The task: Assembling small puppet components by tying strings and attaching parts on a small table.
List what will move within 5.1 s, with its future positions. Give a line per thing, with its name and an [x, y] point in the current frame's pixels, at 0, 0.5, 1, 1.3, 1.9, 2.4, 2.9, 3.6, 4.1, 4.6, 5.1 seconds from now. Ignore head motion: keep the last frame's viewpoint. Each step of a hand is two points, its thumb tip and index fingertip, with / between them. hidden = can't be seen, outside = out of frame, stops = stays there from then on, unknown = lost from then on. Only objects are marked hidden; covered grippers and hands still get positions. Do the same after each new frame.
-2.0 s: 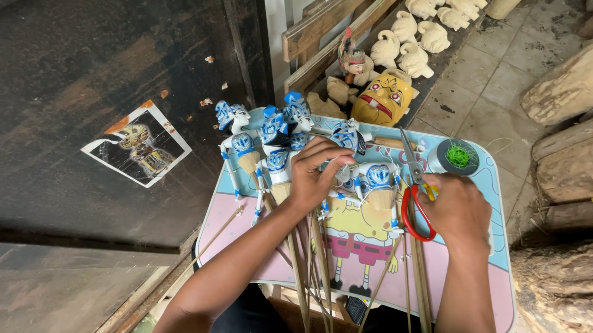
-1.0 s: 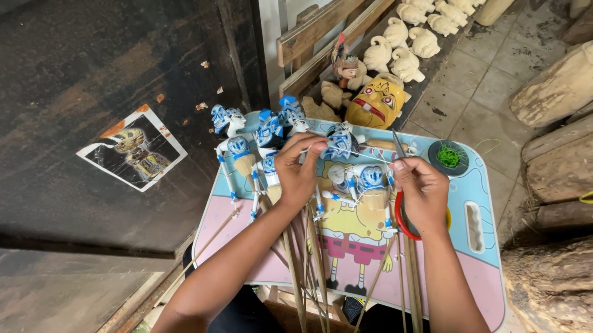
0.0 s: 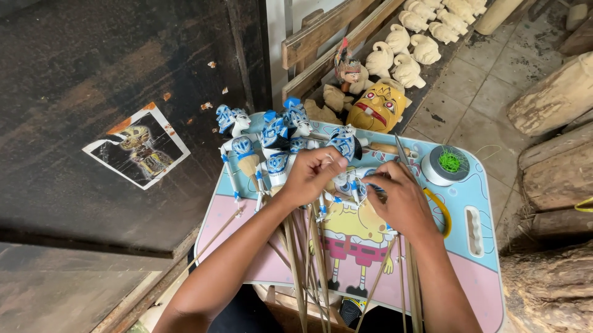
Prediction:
short white string: [347, 176] [354, 191] [354, 189] [354, 190] [355, 188] [358, 178] [357, 174] [355, 183] [356, 181] [364, 176] [368, 179]
jointed blue and white puppet arm: [354, 197] [357, 196] [357, 195] [355, 196] [355, 195] [354, 196] [354, 194] [354, 194] [345, 177] [354, 165] [359, 174]
left hand: [346, 162]/[343, 171] [348, 197]/[342, 195] [344, 192]/[341, 193] [343, 192]/[339, 197] [345, 192]/[341, 193] [354, 184]/[354, 182] [348, 172]/[350, 172] [324, 205]/[322, 198] [352, 184]/[352, 179] [360, 167]/[362, 160] [369, 180]/[367, 175]
right hand: [369, 187]/[365, 183] [367, 195]/[366, 190] [369, 186]/[366, 180] [364, 191]/[364, 184] [361, 191]/[365, 191] [393, 173]/[390, 177] [380, 175]/[380, 169] [381, 171]/[375, 164] [365, 182]/[362, 177] [370, 175]/[364, 176] [373, 177]/[370, 172]

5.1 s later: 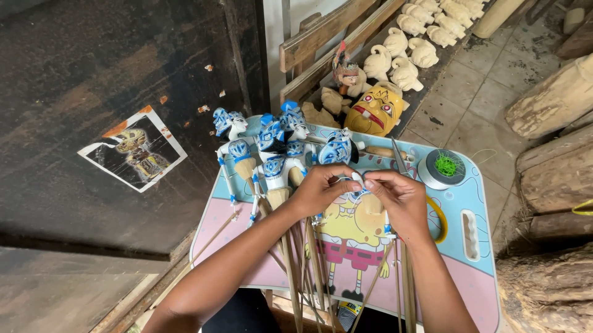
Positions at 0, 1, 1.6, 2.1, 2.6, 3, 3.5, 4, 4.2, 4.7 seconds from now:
jointed blue and white puppet arm: [355, 178] [358, 183] [349, 186] [349, 188] [345, 188] [357, 180] [357, 184] stops
right hand: [368, 181]/[366, 176] [372, 179]/[367, 181] [369, 182]/[364, 186] [369, 182]/[362, 187] [367, 185]/[362, 184] [371, 189]/[365, 186] [369, 190]/[367, 188] stops

